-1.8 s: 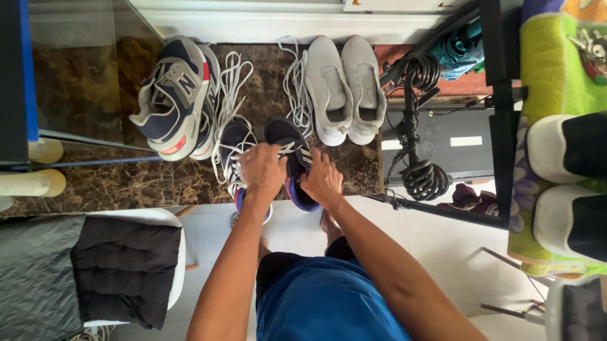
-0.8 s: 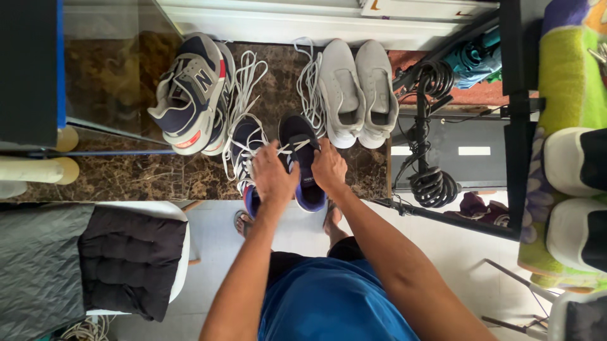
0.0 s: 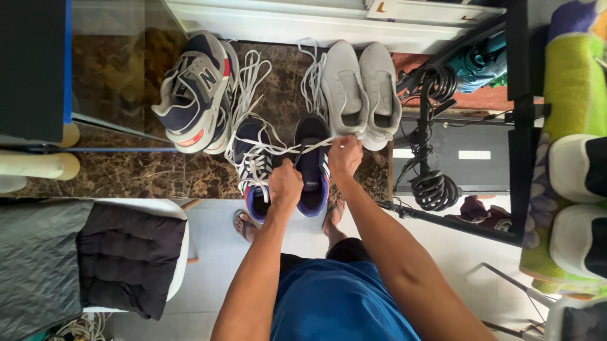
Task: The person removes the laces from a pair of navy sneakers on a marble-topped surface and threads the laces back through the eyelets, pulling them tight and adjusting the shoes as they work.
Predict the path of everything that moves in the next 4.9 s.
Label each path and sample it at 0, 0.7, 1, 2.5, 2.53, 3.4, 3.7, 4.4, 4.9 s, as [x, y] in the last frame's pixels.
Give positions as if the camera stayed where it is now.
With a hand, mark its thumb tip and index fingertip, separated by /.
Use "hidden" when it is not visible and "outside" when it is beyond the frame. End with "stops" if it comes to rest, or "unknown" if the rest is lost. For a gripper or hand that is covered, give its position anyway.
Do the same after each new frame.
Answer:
navy sneaker with white stripes: [311, 167] [305, 170] [304, 165] [300, 163] [300, 162] [301, 164] [296, 165] [300, 169] [292, 165]
white shoelace: [305, 148] [288, 150] [306, 146] [315, 142] [315, 142] [321, 145] [311, 148] [323, 148] [270, 220]
left hand: [295, 169]/[291, 168] [293, 169]/[289, 168] [289, 168]/[284, 165] [292, 167]/[283, 154] [293, 167]/[285, 153] [295, 146]/[291, 134] [291, 147]/[287, 147] [321, 126]/[307, 144] [202, 218]/[200, 246]
right hand: [336, 136]/[340, 137] [309, 149]/[310, 144] [358, 137]/[363, 138] [313, 169]/[323, 155] [310, 171]/[321, 154] [307, 188]/[295, 164] [303, 184]/[292, 165] stops

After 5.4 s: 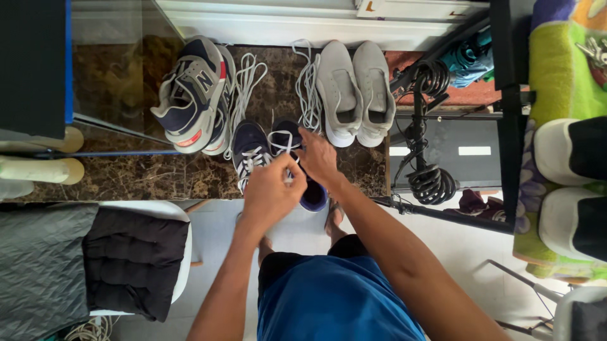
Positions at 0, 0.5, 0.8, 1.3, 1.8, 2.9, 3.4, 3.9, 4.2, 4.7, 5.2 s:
navy sneaker with white stripes: [302, 167] [305, 168] [303, 168] [302, 168] [309, 156] [301, 155] [310, 155] stops
white shoelace: [283, 145] [282, 134] [303, 143] [287, 165] [288, 158] [297, 162] [313, 170] [310, 176] [302, 165] [314, 169] [314, 147]
left hand: [301, 173]/[295, 177] [302, 159]/[300, 147] [296, 148]/[296, 147] [275, 176]/[275, 169] [305, 187]/[293, 190] [293, 171]/[277, 134] [298, 167]/[292, 154] [295, 164]/[292, 164] [298, 162]/[295, 164] [298, 156]/[294, 159] [305, 126]/[308, 135]
right hand: [302, 151]/[304, 128] [302, 161]/[310, 145] [310, 160]/[311, 154] [320, 154]/[317, 152] [322, 148]/[324, 150] [312, 170]/[309, 167] [338, 180]/[340, 180] [299, 149]/[302, 147] [305, 147]/[307, 144] [318, 155]/[318, 155] [321, 172]/[318, 145]

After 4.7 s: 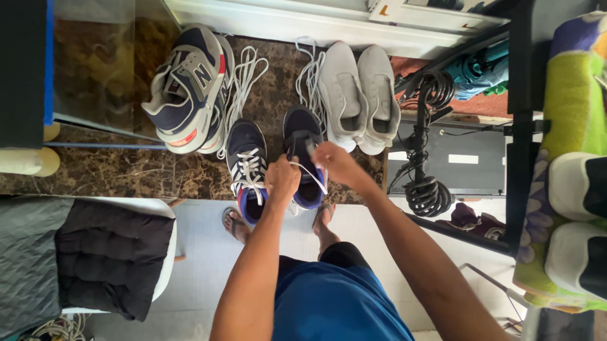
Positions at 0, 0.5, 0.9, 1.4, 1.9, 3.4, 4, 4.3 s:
navy sneaker with white stripes: [303, 157] [316, 187] stops
white shoelace: [309, 174] [315, 155] [324, 130] [354, 113] [364, 109] [327, 124] [321, 148] [341, 122]
left hand: [294, 158]/[289, 160] [308, 134]/[309, 142] [311, 125]/[319, 116] [369, 59]/[377, 65] [437, 43]/[429, 64] unknown
right hand: [315, 160]/[315, 159] [320, 181]/[318, 152] [331, 166]/[321, 171] [354, 147]/[341, 153] [320, 165]/[324, 131] [324, 143]/[323, 144] [327, 145]/[327, 152] [394, 90]/[382, 110]

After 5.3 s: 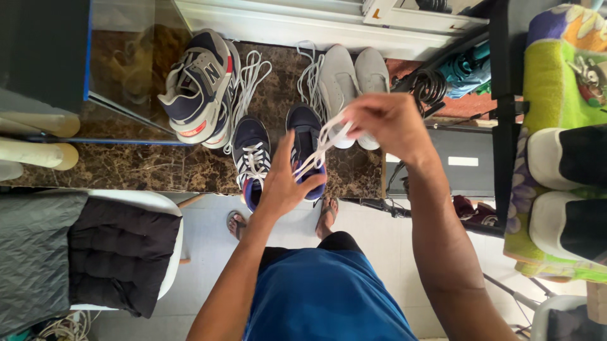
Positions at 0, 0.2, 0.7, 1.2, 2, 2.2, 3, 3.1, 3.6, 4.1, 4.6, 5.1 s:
navy sneaker with white stripes: [306, 152] [306, 152] [306, 152] [306, 152] [306, 152] [306, 152] [306, 152] [306, 152] [306, 152] [306, 152] [321, 160] [324, 168]
white shoelace: [322, 144] [320, 150] [284, 87] [274, 132] [260, 134] [262, 130] [276, 115] [288, 126] [295, 123] [284, 152] [294, 162] [297, 163]
left hand: [325, 178]/[292, 135] [343, 153]/[320, 104] [297, 103]/[314, 117] [237, 80]/[261, 95] [223, 70]/[251, 88] [226, 63]/[256, 83] [232, 86]/[205, 73] [259, 103]/[205, 78] [288, 117]/[295, 132] [274, 119]/[278, 128] [298, 158]/[297, 141] [304, 166]/[295, 152]
right hand: [351, 113]/[345, 113] [326, 133]/[323, 129] [323, 127]/[310, 100] [323, 155]/[315, 170] [321, 171]/[313, 168] [314, 174]/[312, 159] [316, 128]/[313, 129] [317, 130]/[318, 128] [315, 126]/[315, 130] [313, 166]/[328, 149] [339, 183]/[341, 170] [339, 192]/[342, 180]

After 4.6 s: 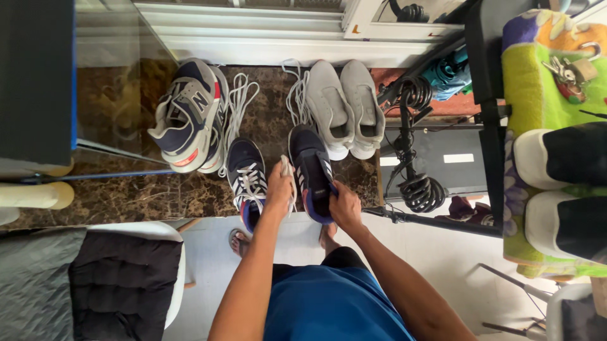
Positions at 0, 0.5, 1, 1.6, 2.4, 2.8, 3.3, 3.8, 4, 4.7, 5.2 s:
white shoelace: [287, 176] [290, 176] [295, 177] [288, 192] stops
pair of light grey sneakers: [344, 109] [344, 109] [344, 109] [344, 109] [345, 104] [339, 108] [340, 107] [353, 96] stops
bundle of light grey laces: [297, 97] [297, 97] [297, 97] [297, 97] [297, 97] [297, 97] [297, 97] [297, 97] [297, 97] [272, 102] [318, 111]
left hand: [291, 172]/[289, 155] [298, 179]/[288, 165] [294, 179]/[290, 163] [269, 213]/[261, 199] [271, 216]/[262, 204] [271, 217]/[263, 206] stops
right hand: [333, 193]/[334, 180] [335, 201]/[336, 189] [339, 189]/[340, 181] [339, 194]/[341, 185] [343, 135]/[368, 119] [369, 122]/[365, 116] [369, 129]/[369, 114] [383, 95]/[379, 89] [382, 102]/[380, 95] [295, 130]/[294, 125] [345, 113]/[346, 111]

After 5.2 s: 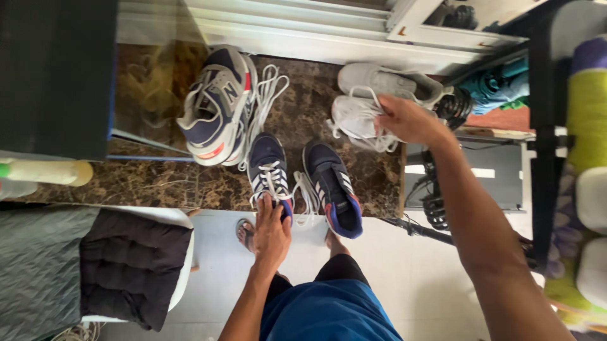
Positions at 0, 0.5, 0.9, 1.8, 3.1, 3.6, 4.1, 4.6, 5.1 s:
navy sneaker with white stripes: [333, 189] [333, 189] [333, 189] [333, 189] [333, 189] [333, 189] [329, 185] [341, 173] [343, 175]
bundle of light grey laces: [365, 125] [369, 152] [375, 153] [384, 148] stops
left hand: [288, 219]/[280, 207] [287, 219]/[280, 208] [287, 219]/[280, 207] [286, 219]/[278, 207] [285, 218]/[277, 207] [285, 219]/[278, 209] [283, 218]/[270, 199] [277, 217]/[274, 195] [274, 216]/[257, 191]
right hand: [376, 120]/[377, 118] [393, 147]/[385, 141] [394, 162]/[401, 141] [356, 156]/[351, 143] [394, 155]/[393, 153] [376, 147]/[374, 145] [340, 192]/[352, 170] [348, 182]/[358, 162] [290, 201]/[298, 179]

